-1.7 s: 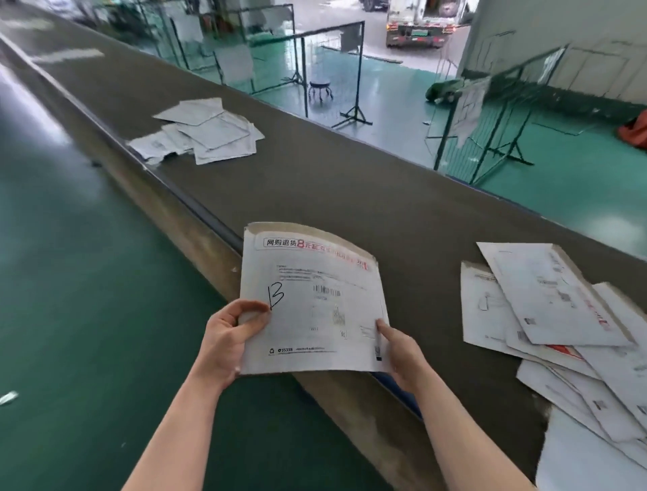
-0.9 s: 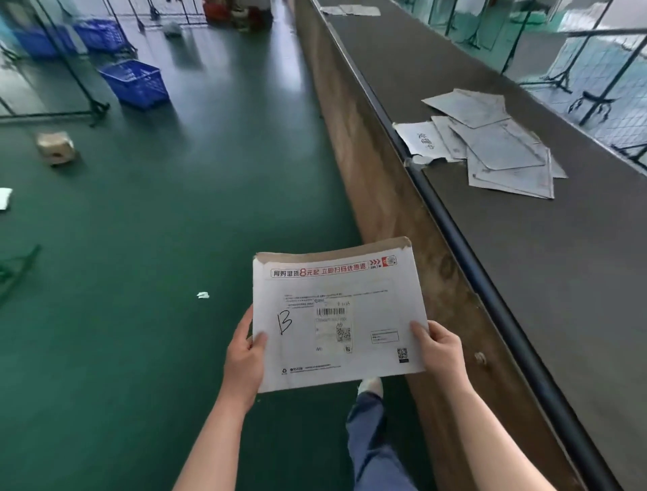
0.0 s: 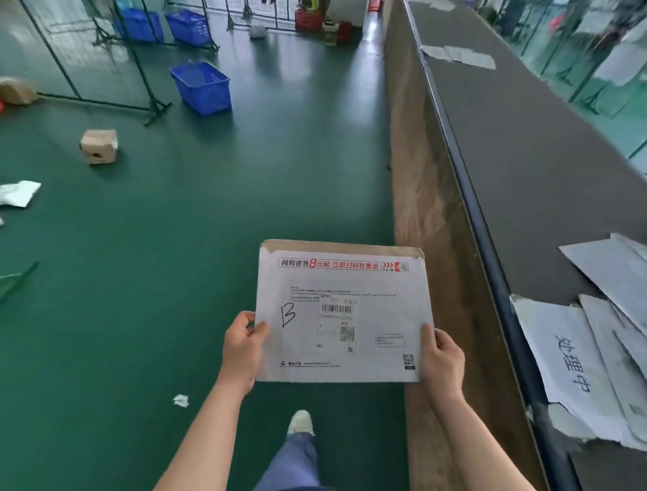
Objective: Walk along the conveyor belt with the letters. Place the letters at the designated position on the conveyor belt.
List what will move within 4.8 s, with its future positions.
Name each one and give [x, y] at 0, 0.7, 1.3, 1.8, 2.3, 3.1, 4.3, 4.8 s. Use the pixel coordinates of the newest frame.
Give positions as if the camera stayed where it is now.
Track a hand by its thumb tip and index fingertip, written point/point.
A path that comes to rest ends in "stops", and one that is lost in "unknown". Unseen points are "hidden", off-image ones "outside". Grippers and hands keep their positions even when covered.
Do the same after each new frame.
white envelope marked B: [344, 313] [365, 131] [345, 63] [377, 41] [388, 16] [420, 16] [471, 19] hidden
left hand: [267, 326]/[269, 327] [321, 141]/[314, 147] [314, 86]/[312, 88] [351, 50]/[347, 54] [368, 23]/[372, 21] [398, 25]/[400, 24] [455, 25]/[464, 25] [427, 33]/[430, 32]
right hand: [427, 324]/[416, 346] [397, 155]/[393, 169] [369, 77]/[369, 82] [391, 69]/[390, 69] [397, 44]/[395, 43] [428, 33]/[429, 34] [448, 35]/[450, 35] [417, 39]/[417, 40]

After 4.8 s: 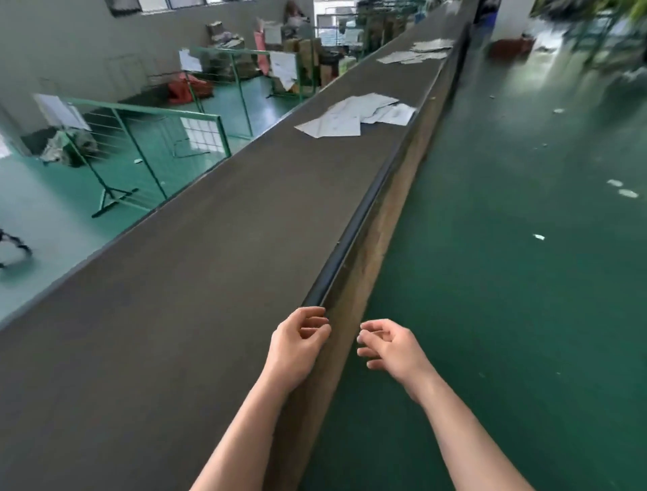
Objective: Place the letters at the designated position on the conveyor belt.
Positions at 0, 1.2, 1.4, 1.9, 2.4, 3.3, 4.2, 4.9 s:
left hand: [326, 330]/[326, 315] [500, 129]/[500, 127] [496, 108]/[495, 108] [482, 68]/[480, 70] [504, 50]/[505, 51] [484, 39]/[484, 38] [464, 30]/[462, 31] [453, 40]/[446, 42]
right hand: [361, 335]/[360, 331] [526, 137]/[525, 135] [523, 120]/[522, 118] [503, 74]/[503, 71] [517, 60]/[517, 59] [498, 40]/[498, 39] [476, 32]/[476, 31] [457, 38]/[455, 39]

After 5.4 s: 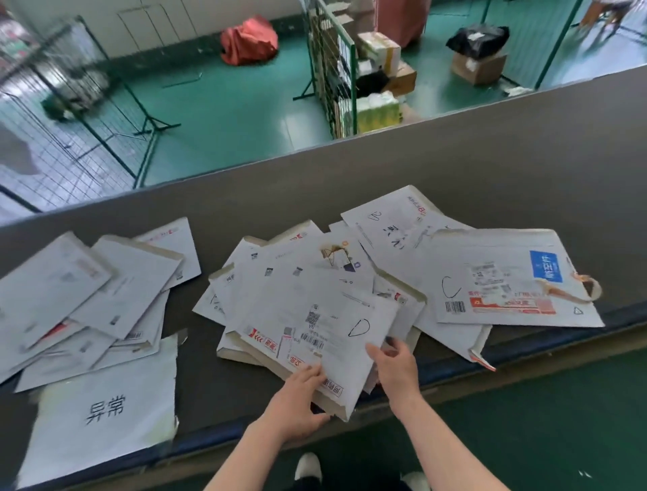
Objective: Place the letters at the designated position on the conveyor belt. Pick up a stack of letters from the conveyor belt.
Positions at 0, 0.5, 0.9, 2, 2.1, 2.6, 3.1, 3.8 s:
stack of envelopes marked D: [315, 334] [266, 280] [249, 319] [297, 348] [294, 344] [293, 333] [284, 339] [286, 385]
envelope with gold and purple illustration: [334, 258] [334, 258] [334, 258] [335, 235] [353, 199] [372, 241] [346, 261] hidden
left hand: [333, 408]/[325, 365] [239, 330]/[241, 330] [221, 340]/[221, 329] [278, 378]/[274, 371] [278, 372]/[273, 365] [280, 354]/[275, 341] [284, 361]/[282, 349] [275, 411]/[269, 402]
right hand: [365, 344]/[375, 335] [294, 308]/[286, 295] [290, 311]/[298, 306] [384, 231]/[380, 236] [394, 215]/[390, 215] [400, 275]/[402, 268] [388, 286]/[386, 274] [353, 258]/[354, 255]

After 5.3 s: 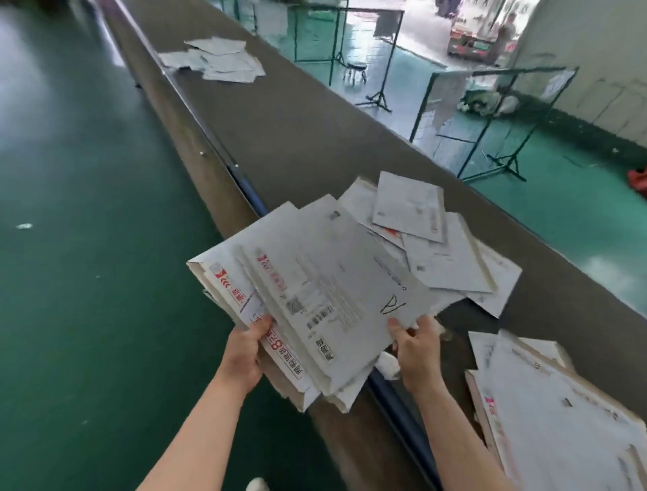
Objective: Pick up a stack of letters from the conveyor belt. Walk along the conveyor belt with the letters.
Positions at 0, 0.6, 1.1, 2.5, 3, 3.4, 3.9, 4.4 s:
stack of envelopes marked D: [278, 309] [142, 273] [109, 152] [62, 14] [43, 1] outside outside outside
white envelope marked A: [334, 289] [139, 254] [106, 141] [61, 10] outside outside outside outside
left hand: [271, 319]/[277, 308] [122, 276]/[123, 273] [86, 163]/[86, 158] [28, 17]/[29, 17] [20, 11]/[22, 14] outside outside outside
right hand: [391, 320]/[395, 312] [210, 256]/[210, 248] [159, 131]/[155, 150] [89, 13]/[92, 11] outside outside outside outside

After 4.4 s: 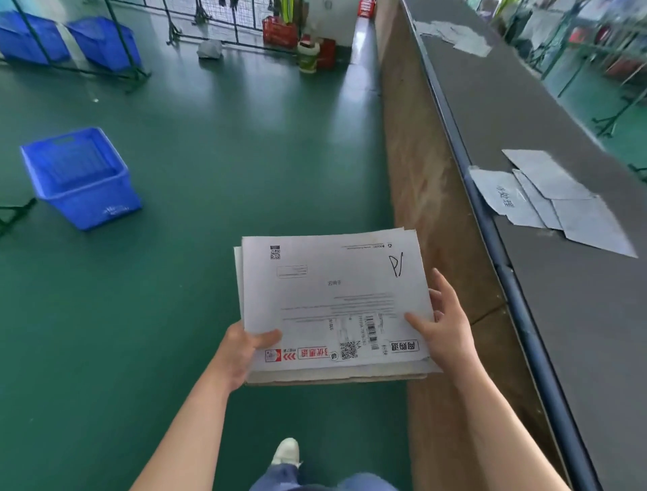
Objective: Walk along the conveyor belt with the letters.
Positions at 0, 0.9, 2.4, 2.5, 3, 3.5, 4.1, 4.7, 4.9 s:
stack of envelopes marked D: [334, 309] [386, 117] [372, 15] [371, 12] [390, 6] outside [432, 4] [437, 18] [425, 24]
white envelope marked A: [336, 301] [378, 151] [390, 58] [396, 57] [401, 50] [421, 37] [478, 28] [477, 56] [477, 56]
left hand: [283, 336]/[283, 318] [363, 120]/[365, 118] [372, 15]/[370, 22] [370, 12]/[370, 19] [387, 5]/[387, 9] outside outside/[425, 10] [439, 1]/[440, 15] [433, 15]/[433, 21]
right hand: [405, 311]/[433, 268] [396, 98]/[399, 81] [416, 14]/[417, 18] [418, 12]/[419, 16] [421, 23]/[423, 24] [435, 10]/[435, 13] outside [440, 20]/[436, 34] [419, 27]/[417, 34]

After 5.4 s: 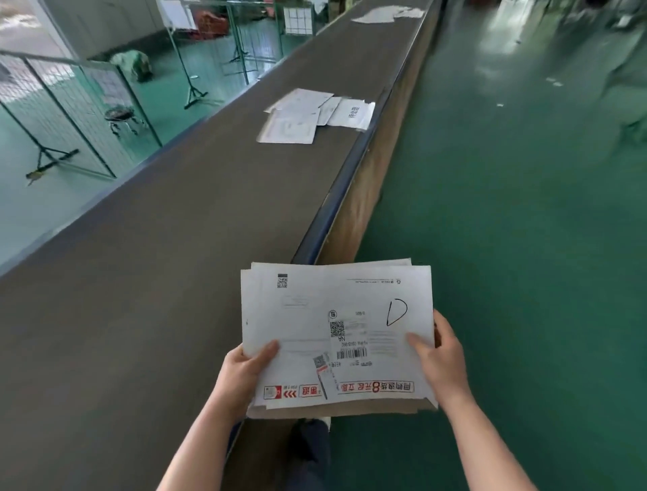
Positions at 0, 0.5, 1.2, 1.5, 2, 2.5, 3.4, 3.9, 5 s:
stack of envelopes marked D: [339, 339] [386, 196] [451, 95] [447, 75] [474, 53] [481, 28] [478, 9] outside outside
left hand: [285, 341]/[278, 344] [344, 190]/[343, 196] [435, 83]/[420, 102] [427, 72]/[421, 84] [454, 49]/[451, 56] [462, 32]/[461, 33] [466, 8]/[464, 10] outside outside
right hand: [409, 334]/[412, 313] [440, 205]/[438, 204] [488, 120]/[486, 117] [481, 87]/[480, 86] [499, 63]/[499, 63] [504, 34]/[503, 34] [495, 17]/[495, 18] outside outside

